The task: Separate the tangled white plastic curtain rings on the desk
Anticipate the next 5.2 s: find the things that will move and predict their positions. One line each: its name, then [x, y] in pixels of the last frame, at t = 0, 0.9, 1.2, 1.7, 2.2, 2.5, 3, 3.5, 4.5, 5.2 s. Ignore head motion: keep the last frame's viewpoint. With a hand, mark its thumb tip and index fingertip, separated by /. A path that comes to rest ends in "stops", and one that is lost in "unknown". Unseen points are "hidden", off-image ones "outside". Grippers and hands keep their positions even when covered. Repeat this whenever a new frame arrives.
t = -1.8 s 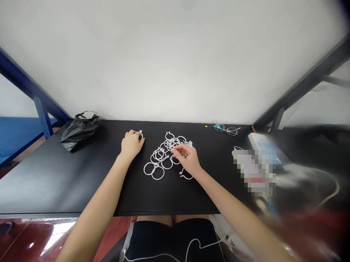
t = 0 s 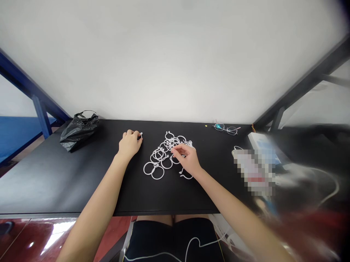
left hand: [141, 138]/[140, 137] [143, 139]/[141, 136] [144, 135]/[142, 133] [166, 153]/[165, 147] [166, 155]/[166, 151] [165, 153]/[166, 151] [165, 153]/[166, 150] [165, 152]/[166, 149] [166, 143]/[167, 145] [167, 143]/[168, 142]
right hand: [172, 150]/[172, 152] [172, 151]/[171, 153] [171, 151]/[172, 153] [172, 151]/[172, 153] [171, 154]/[169, 155] [169, 156]/[169, 156] [168, 160]/[167, 159] [170, 156]/[168, 159] [174, 150]/[172, 151] [173, 151]/[172, 149]

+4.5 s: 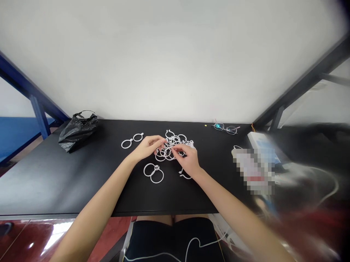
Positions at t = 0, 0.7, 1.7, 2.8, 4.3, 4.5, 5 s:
white plastic curtain ring: [162, 146] [163, 145] [166, 148] [157, 140] [152, 144] stops
left hand: [166, 143]/[167, 145] [166, 142]/[167, 141] [173, 148]/[173, 149] [165, 141]/[162, 140] [156, 142]/[157, 142] stops
right hand: [174, 150]/[172, 151] [172, 150]/[172, 149] [174, 146]/[173, 148] [175, 143]/[174, 147] [172, 149]/[172, 148] [166, 158]/[166, 152] [170, 154]/[168, 154]

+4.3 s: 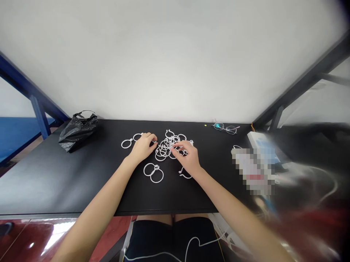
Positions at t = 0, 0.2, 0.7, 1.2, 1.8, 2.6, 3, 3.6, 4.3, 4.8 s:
left hand: [156, 142]/[156, 142] [156, 142]/[157, 142] [156, 143]/[157, 143] [157, 143]/[157, 143] [156, 142]/[157, 143] [156, 142]/[157, 144] [156, 142]/[157, 144] [167, 150]/[172, 138] [173, 151]/[176, 141] [172, 151]/[177, 141]
right hand: [171, 149]/[172, 148] [166, 158]/[166, 152] [170, 154]/[168, 154] [171, 152]/[167, 153] [171, 151]/[167, 154] [173, 151]/[168, 150] [174, 150]/[168, 151] [175, 147]/[169, 147] [172, 150]/[171, 150] [172, 150]/[169, 147]

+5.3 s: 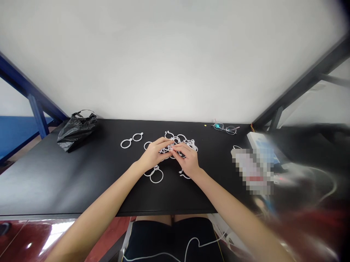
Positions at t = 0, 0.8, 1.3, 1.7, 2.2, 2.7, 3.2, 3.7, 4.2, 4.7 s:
white plastic curtain ring: [166, 147] [155, 136] [137, 134] stops
white plastic curtain ring: hidden hidden hidden hidden hidden [162, 150] [162, 149] [163, 149] [163, 144] [170, 143]
left hand: [173, 152]/[176, 143] [160, 139]/[159, 131] [142, 136]/[140, 130] [142, 136]/[141, 132] [156, 139]/[157, 131] [166, 154]/[168, 152] [165, 157]/[169, 152] [164, 156]/[169, 152] [168, 149]/[166, 146] [167, 146]/[167, 141]
right hand: [173, 151]/[170, 151] [176, 147]/[173, 148] [175, 148]/[173, 149] [169, 154]/[169, 150] [167, 157]/[167, 155] [169, 156]/[168, 156] [169, 155]/[169, 155] [170, 154]/[169, 155] [170, 154]/[169, 155] [172, 149]/[173, 141]

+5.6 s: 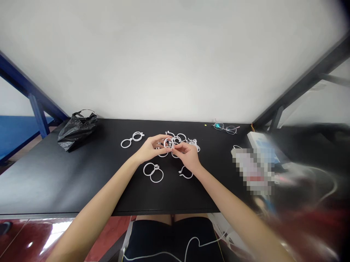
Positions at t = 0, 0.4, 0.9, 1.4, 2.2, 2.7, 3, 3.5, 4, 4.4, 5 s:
white plastic curtain ring: [168, 143] [165, 143] [165, 143] [161, 140] [137, 137] [136, 137] [136, 137] [136, 139] stops
left hand: [171, 149]/[172, 139] [171, 147]/[171, 140] [171, 147]/[171, 142] [168, 144]/[165, 138] [142, 137]/[138, 133] [141, 137]/[140, 135] [141, 137]/[141, 134] [153, 136]/[155, 133] [156, 143]/[162, 141] [148, 145]/[158, 140] [146, 142]/[153, 140]
right hand: [170, 149]/[173, 150] [172, 146]/[173, 145] [173, 147]/[174, 146] [173, 145]/[173, 144] [174, 144]/[174, 145] [164, 163]/[164, 158] [167, 158]/[165, 157] [172, 153]/[167, 155] [172, 151]/[168, 152] [174, 148]/[169, 149] [178, 145]/[173, 146]

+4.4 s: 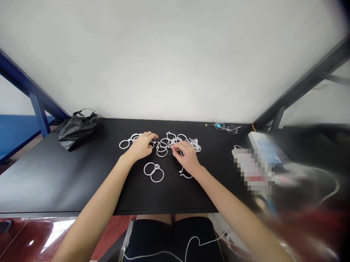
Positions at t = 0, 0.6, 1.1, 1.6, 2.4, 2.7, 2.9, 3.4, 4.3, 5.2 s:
white plastic curtain ring: [149, 169] [149, 169] [149, 169] [158, 164] [161, 155] [161, 155] [159, 157] [162, 153] [169, 147] [170, 148]
white plastic curtain ring: [157, 175] [157, 175] [157, 175] [164, 164] [171, 157] [172, 156] [172, 155] [177, 155] hidden hidden
left hand: [148, 145]/[159, 139] [147, 142]/[153, 140] [158, 157]/[163, 155] [161, 174]/[165, 171] [157, 157]/[160, 153] [159, 157]/[161, 152] [156, 159]/[159, 154] [161, 161]/[159, 155] [175, 149]/[178, 139] [174, 149]/[177, 141]
right hand: [175, 148]/[170, 149] [178, 145]/[174, 146] [183, 143]/[179, 142] [183, 142]/[182, 142] [170, 163]/[175, 162] [171, 162]/[176, 162] [172, 160]/[177, 161] [174, 150]/[176, 150] [175, 147]/[173, 146] [175, 148]/[175, 145]

